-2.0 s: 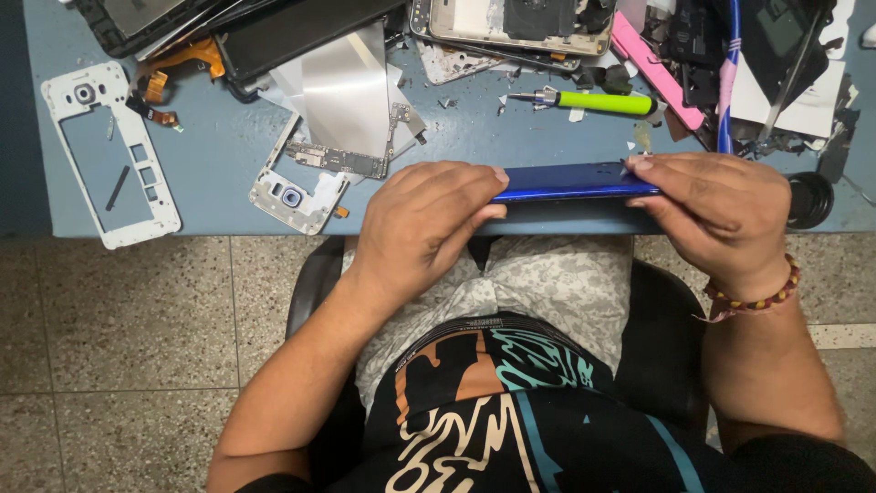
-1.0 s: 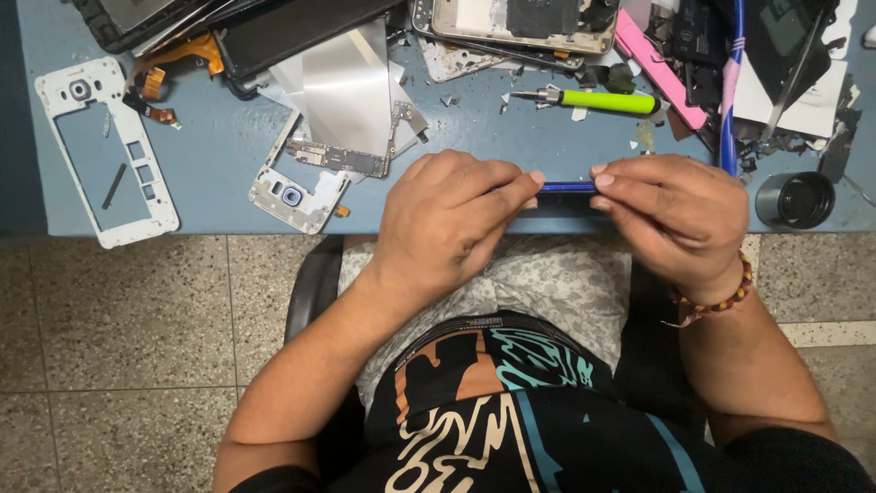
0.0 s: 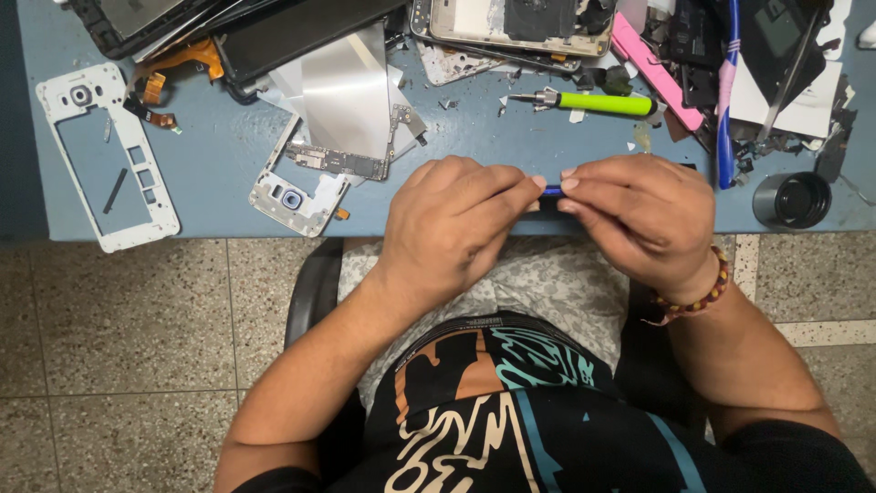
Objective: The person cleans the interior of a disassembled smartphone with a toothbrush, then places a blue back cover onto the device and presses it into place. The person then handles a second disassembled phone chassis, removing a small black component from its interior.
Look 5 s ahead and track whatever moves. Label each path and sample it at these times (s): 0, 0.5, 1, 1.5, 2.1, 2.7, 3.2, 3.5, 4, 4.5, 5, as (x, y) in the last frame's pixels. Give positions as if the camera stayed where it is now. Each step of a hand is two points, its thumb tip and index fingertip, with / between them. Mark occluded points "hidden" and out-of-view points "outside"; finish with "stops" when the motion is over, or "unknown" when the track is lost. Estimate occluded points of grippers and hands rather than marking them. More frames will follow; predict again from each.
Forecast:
blue smartphone: (553, 192) (568, 193) (582, 232) (580, 234) (521, 217) (511, 197) (491, 182) (499, 210) (483, 214) (539, 244) (551, 237)
left hand: (521, 211)/(536, 188) (517, 210)/(519, 190) (528, 244)/(550, 213) (522, 245)/(532, 214) (513, 239)/(501, 200) (477, 215)/(464, 168) (467, 194)/(469, 156) (474, 217)/(467, 174) (490, 208)/(515, 187) (547, 268)/(539, 243) (545, 261)/(542, 224)
right hand: (565, 206)/(578, 184) (654, 213)/(661, 185) (639, 268)/(664, 214) (647, 248)/(676, 187) (589, 228)/(605, 208) (597, 233)/(616, 186) (588, 237)/(579, 197) (591, 251)/(592, 211) (551, 264)/(536, 235) (578, 225)/(577, 179) (601, 235)/(614, 197)

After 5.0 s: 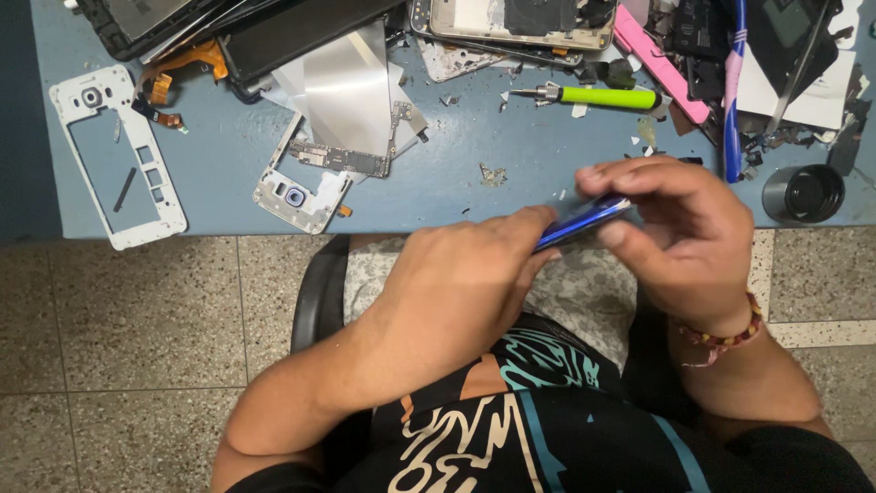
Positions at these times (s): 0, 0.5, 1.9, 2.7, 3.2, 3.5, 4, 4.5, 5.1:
blue smartphone: (554, 233) (553, 186) (563, 176) (535, 180) (519, 188) (521, 191) (532, 204) (534, 206) (537, 182)
left hand: (548, 257)/(545, 219) (551, 206)/(545, 171) (539, 199)/(551, 165) (499, 205)/(491, 183) (501, 212)/(499, 183) (502, 215)/(499, 188) (498, 251)/(514, 208) (482, 257)/(496, 247) (497, 247)/(506, 198)
right hand: (605, 230)/(618, 192) (587, 188)/(595, 166) (599, 177)/(605, 157) (601, 174)/(609, 159) (550, 197)/(552, 177) (552, 204)/(556, 179) (592, 220)/(599, 204) (648, 199)/(691, 137) (640, 190)/(651, 129)

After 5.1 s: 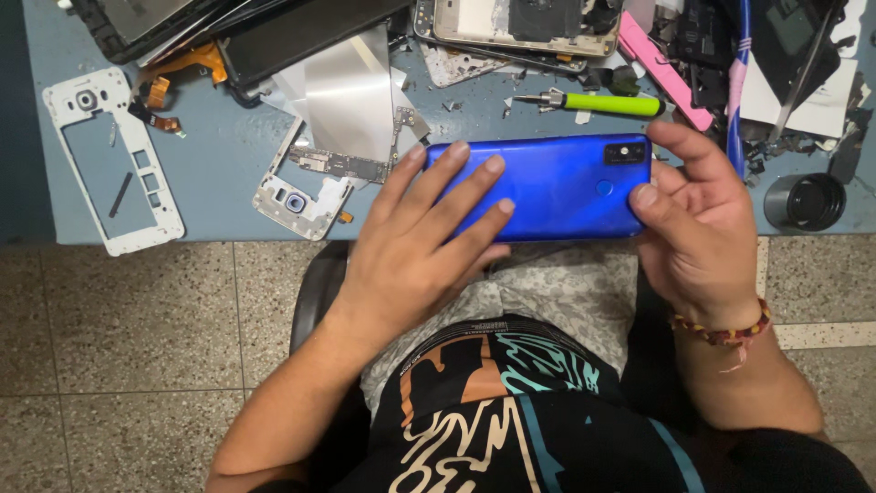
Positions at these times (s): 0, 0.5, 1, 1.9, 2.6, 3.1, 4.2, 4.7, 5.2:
blue smartphone: (539, 189) (532, 215) (438, 137) outside outside outside stops
gold phone chassis with black patch: (526, 19) (526, 19) (526, 19) (526, 19) (530, 3) (542, 106) (532, 186) stops
left hand: (498, 252)/(508, 204) (520, 277)/(534, 192) (432, 199)/(427, 113) (252, 29)/outside (283, 54)/outside (395, 181)/(367, 125) (504, 272)/(503, 237) (518, 260)/(517, 218) (524, 249)/(520, 209)
right hand: (641, 196)/(652, 135) (633, 210)/(637, 160) (644, 204)/(626, 161) (584, 156)/(586, 127) (579, 60)/(577, 41) (590, 162)/(597, 153) outside/(731, 489) (677, 190)/(686, 158) (652, 128)/(669, 110)

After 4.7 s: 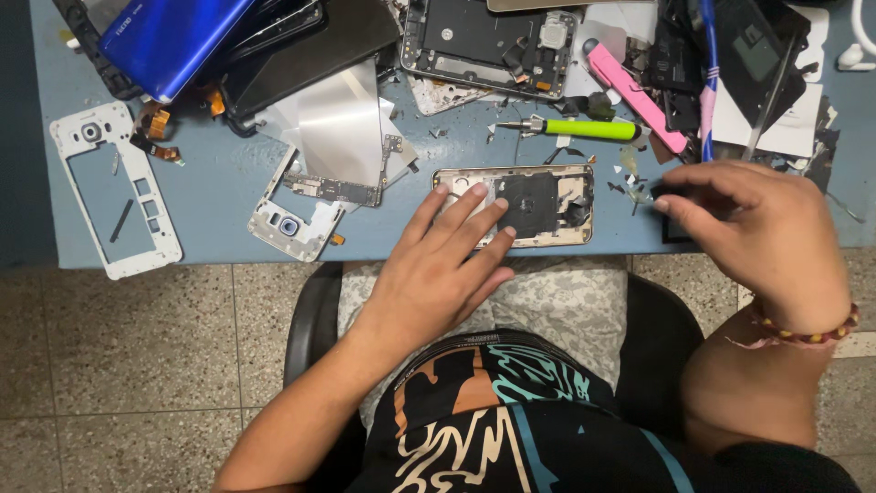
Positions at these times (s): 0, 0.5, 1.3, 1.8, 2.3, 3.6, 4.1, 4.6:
blue and pink toothbrush: (708, 101) (700, 92) (671, 90) (679, 103) (670, 126) stops
left hand: (510, 276)/(508, 236) (515, 266)/(510, 227) (517, 258)/(514, 222) (519, 258)/(515, 222) (521, 259)/(516, 223) (529, 261)/(521, 227) (531, 261)/(524, 227) (524, 262)/(519, 226)
right hand: (663, 206)/(671, 176) (636, 147)/(650, 131) (641, 148)/(658, 123) (637, 156)/(645, 125) (613, 171)/(616, 165) unknown

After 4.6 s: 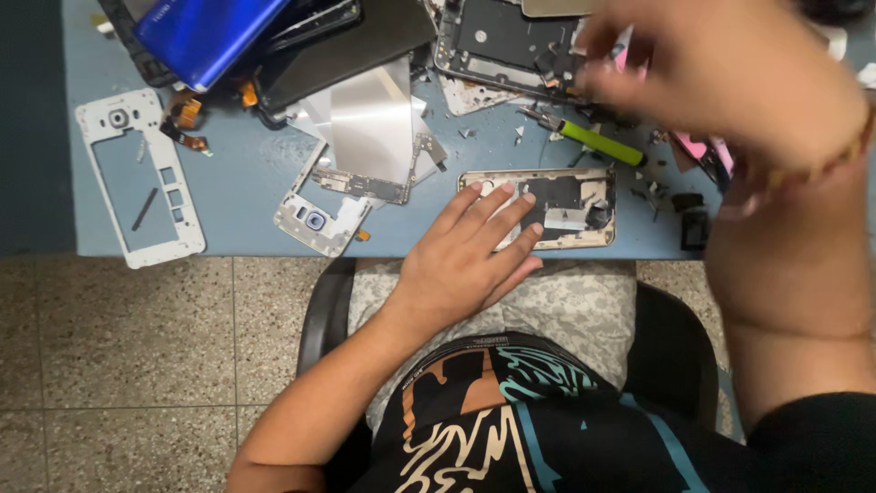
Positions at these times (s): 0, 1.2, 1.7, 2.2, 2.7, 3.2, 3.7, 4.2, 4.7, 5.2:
small metal razor blade: (565, 219) (559, 220) (564, 231) (580, 209) (547, 253) (556, 277) (539, 223) (549, 208) (544, 210) (559, 192)
left hand: (536, 265)/(533, 229) (535, 260)/(532, 226) (533, 260)/(531, 224) (533, 260)/(528, 223) (538, 275)/(536, 254) (533, 283)/(529, 272) (533, 260)/(521, 218) (538, 256)/(523, 217) stops
right hand: (581, 70)/(592, 45) (568, 232)/(576, 210) (577, 244)/(594, 233) (582, 239)/(584, 220) (559, 270)/(561, 248) (582, 281)/(581, 271) (556, 244)/(551, 227) (565, 228)/(562, 211) (563, 233)/(555, 215) (572, 206)/(570, 186)

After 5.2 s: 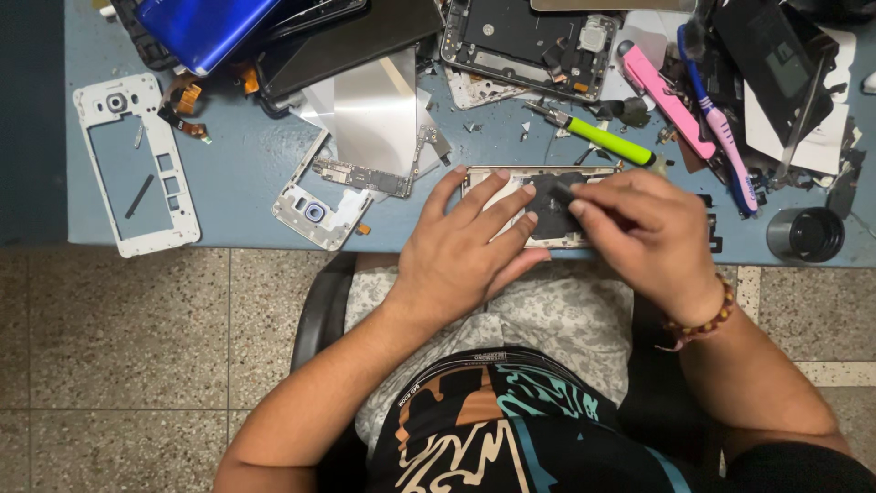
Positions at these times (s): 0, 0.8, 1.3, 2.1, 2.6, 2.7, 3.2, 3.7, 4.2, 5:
small metal razor blade: (563, 194) (559, 196) (555, 206) (566, 195) (549, 215) (553, 213) (551, 220) (555, 214) (556, 208) (557, 206)
right hand: (576, 210)/(574, 189) (572, 209)/(573, 190) (570, 213)/(570, 196) (579, 205)/(580, 188) (563, 235)/(564, 219) (566, 239)/(565, 223) (566, 246)/(563, 227) (564, 243)/(564, 225) (565, 238)/(562, 219) (570, 222)/(572, 201)

